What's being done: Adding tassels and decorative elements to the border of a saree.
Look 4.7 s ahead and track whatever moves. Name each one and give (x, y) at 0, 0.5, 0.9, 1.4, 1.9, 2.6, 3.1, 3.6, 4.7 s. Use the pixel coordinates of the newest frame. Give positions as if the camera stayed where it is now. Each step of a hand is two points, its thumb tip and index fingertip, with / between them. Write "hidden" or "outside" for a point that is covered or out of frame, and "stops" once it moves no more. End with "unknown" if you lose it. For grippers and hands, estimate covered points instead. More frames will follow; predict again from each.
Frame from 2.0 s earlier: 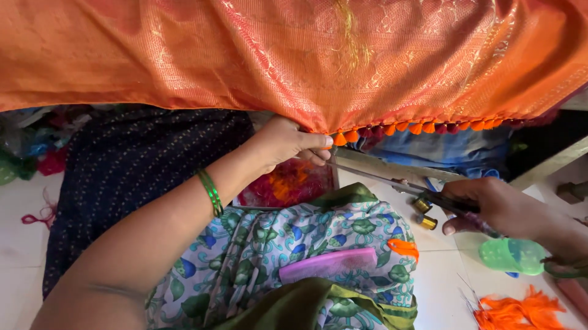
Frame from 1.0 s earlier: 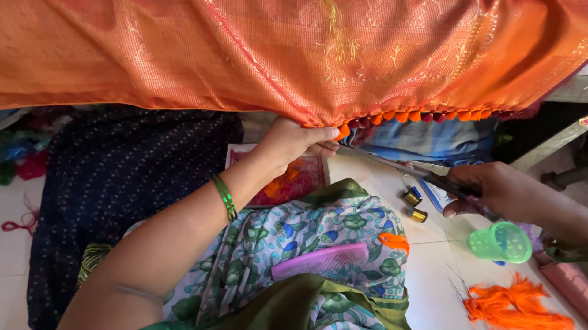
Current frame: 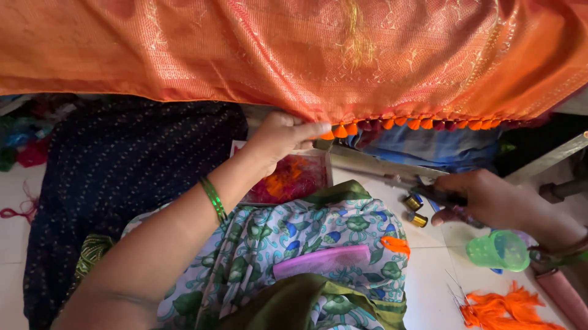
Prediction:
black-handled scissors: (413, 187) (377, 241) (353, 277) (352, 268) (351, 260) stops
orange thread bundle on a needle: (396, 245) (396, 245) (396, 245) (396, 245) (396, 245) (396, 245) (396, 245) hidden (328, 207)
orange silk saree: (294, 55) (280, 32) (271, 33) (277, 32) (253, 26) (244, 39) (262, 32) stops
left hand: (321, 124)/(324, 126) (308, 120)/(316, 119) (308, 117)/(311, 114) (132, 57)/(158, 40) (147, 72)/(156, 52) (168, 93)/(180, 95) (202, 129)/(207, 132) (243, 175)/(244, 180) (296, 218)/(288, 216)
right hand: (430, 225)/(434, 197) (375, 292)/(371, 279) (364, 279)/(348, 263) (360, 273)/(347, 256) (352, 242)/(343, 227) (373, 236)/(369, 229) (408, 202)/(407, 198) (370, 230)/(363, 221) (400, 182)/(395, 182)

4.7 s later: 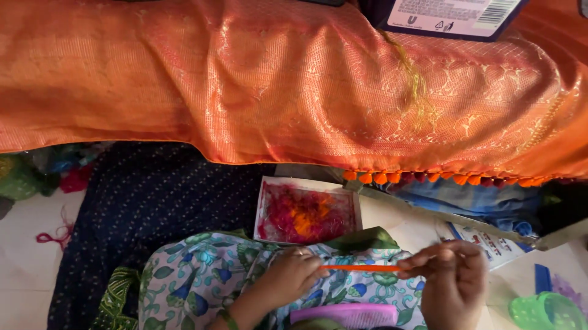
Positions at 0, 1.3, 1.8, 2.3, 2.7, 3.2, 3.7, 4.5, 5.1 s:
orange thread bundle on a needle: (362, 268) (387, 283) (374, 268) (357, 227) (398, 239) (446, 254) (409, 241) (344, 218) (343, 217)
orange silk saree: (308, 87) (308, 87) (308, 87) (329, 104) (342, 113) (359, 114) (344, 119) (330, 118) (329, 122)
left hand: (325, 274)/(317, 270) (349, 291)/(349, 255) (326, 277)/(317, 271) (333, 163)/(340, 165) (334, 173)/(342, 175) (363, 172)/(370, 163) (339, 189)/(344, 190) (322, 184)/(328, 194) (320, 185)/(323, 192)
right hand: (448, 253)/(442, 250) (410, 257)/(405, 252) (442, 244)/(437, 242) (368, 212)/(367, 202) (354, 193)/(350, 188) (429, 236)/(425, 231) (359, 202)/(355, 201) (347, 197)/(343, 197) (340, 197)/(336, 196)

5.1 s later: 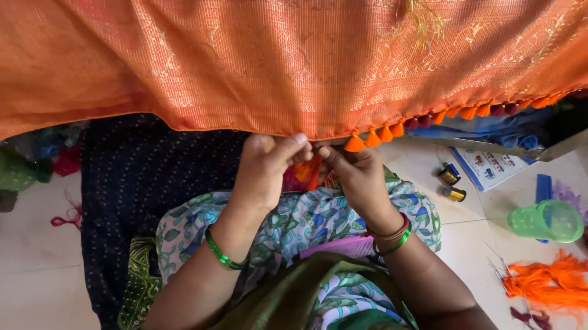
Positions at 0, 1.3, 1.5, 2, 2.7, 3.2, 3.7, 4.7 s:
orange thread bundle on a needle: (314, 171) (301, 169) (305, 169) (305, 165) (314, 159) (306, 156) (304, 153) (333, 85)
orange silk saree: (299, 66) (284, 56) (270, 44) (259, 43) (253, 51) (244, 53) (254, 63) (252, 70)
left hand: (299, 139)/(304, 147) (305, 134)/(320, 146) (308, 136)/(318, 138) (309, 130)/(324, 140) (312, 130)/(329, 138) (308, 130)/(324, 140) (297, 184)/(301, 174) (295, 121)/(308, 123)
right hand: (324, 149)/(321, 149) (320, 146)/(326, 140) (349, 140)/(355, 132) (325, 137)/(326, 133) (355, 105)/(357, 107) (342, 108)/(348, 109) (337, 102)/(346, 101) outside/(429, 1)

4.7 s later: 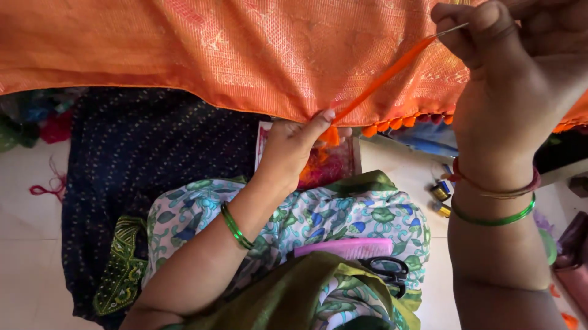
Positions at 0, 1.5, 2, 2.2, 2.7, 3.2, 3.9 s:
pink comb: (344, 248) (344, 248) (344, 248) (344, 248) (344, 248) (336, 260) (362, 154)
orange thread bundle on a needle: (379, 82) hidden (323, 165) (322, 161) (319, 150) (322, 155) (307, 164)
orange silk saree: (299, 57) (277, 36) (278, 36) (273, 36) (267, 41) (263, 48) (260, 29)
left hand: (329, 114)/(338, 118) (327, 134)/(329, 146) (326, 141)/(324, 139) (332, 128)/(335, 127) (329, 125)/(332, 116) (328, 123)/(326, 119) (319, 119)/(321, 126)
right hand: (485, 6)/(499, 14) (334, 146)/(328, 150) (339, 130)/(326, 133) (339, 139)/(330, 145) (350, 241)/(348, 227) (354, 266)/(347, 247) (377, 163)/(352, 138)

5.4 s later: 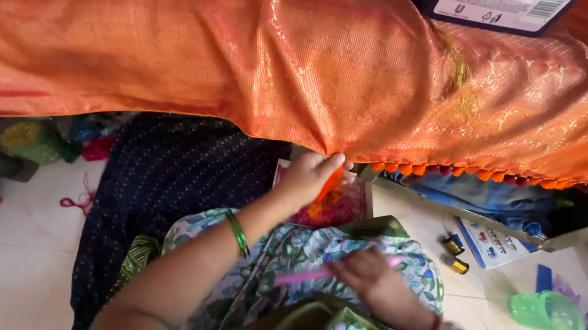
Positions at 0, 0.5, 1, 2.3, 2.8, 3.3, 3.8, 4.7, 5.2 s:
pink comb: (338, 270) (333, 286) stops
orange thread bundle on a needle: (329, 183) (331, 203) (341, 189) hidden (341, 187) (344, 188) (358, 200) (347, 181) (342, 184)
orange silk saree: (308, 73) (315, 72) (313, 76) (311, 83) (312, 81) (315, 84) (320, 86) (318, 84) (311, 81)
left hand: (339, 159)/(347, 168) (341, 183)/(351, 192) (246, 134)/(260, 153) (353, 162)/(356, 170) (342, 172)/(338, 166) (346, 157)/(351, 157) (349, 172)/(353, 162) (344, 159)/(346, 157) (348, 159)/(350, 162)
right hand: (350, 277)/(333, 259) (357, 169)/(343, 176) (349, 171)/(339, 177) (349, 176)/(350, 177) (355, 161)/(345, 167) (365, 187)/(342, 189) (365, 211)/(355, 223) (361, 152)/(352, 156) (352, 167)/(348, 157)

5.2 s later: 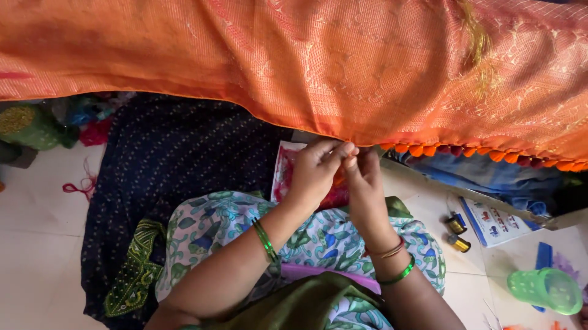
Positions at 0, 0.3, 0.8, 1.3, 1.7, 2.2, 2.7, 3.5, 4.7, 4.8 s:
orange thread bundle on a needle: (342, 174) (341, 177) (343, 170) (344, 173) (358, 168) (347, 166) (343, 168) (347, 152) (360, 158) (358, 157)
orange silk saree: (308, 64) (309, 63) (308, 64) (316, 65) (343, 64) (356, 67) (331, 59) (322, 62) (335, 81) (337, 79)
left hand: (348, 147)/(350, 150) (344, 155)/(341, 148) (350, 150)/(350, 151) (349, 149)/(345, 139) (354, 145)/(360, 149) (356, 144)/(360, 149) (354, 148)/(355, 149) (339, 137)/(347, 142) (358, 140)/(365, 148) (357, 139)/(365, 147)
right hand: (352, 156)/(348, 146) (358, 141)/(348, 145) (355, 156)/(353, 144) (360, 147)/(347, 149) (370, 169)/(361, 170) (501, 91)/(518, 78) (488, 131)/(480, 136) (580, 191)/(566, 193) (356, 189)/(364, 164) (355, 183)/(363, 167)

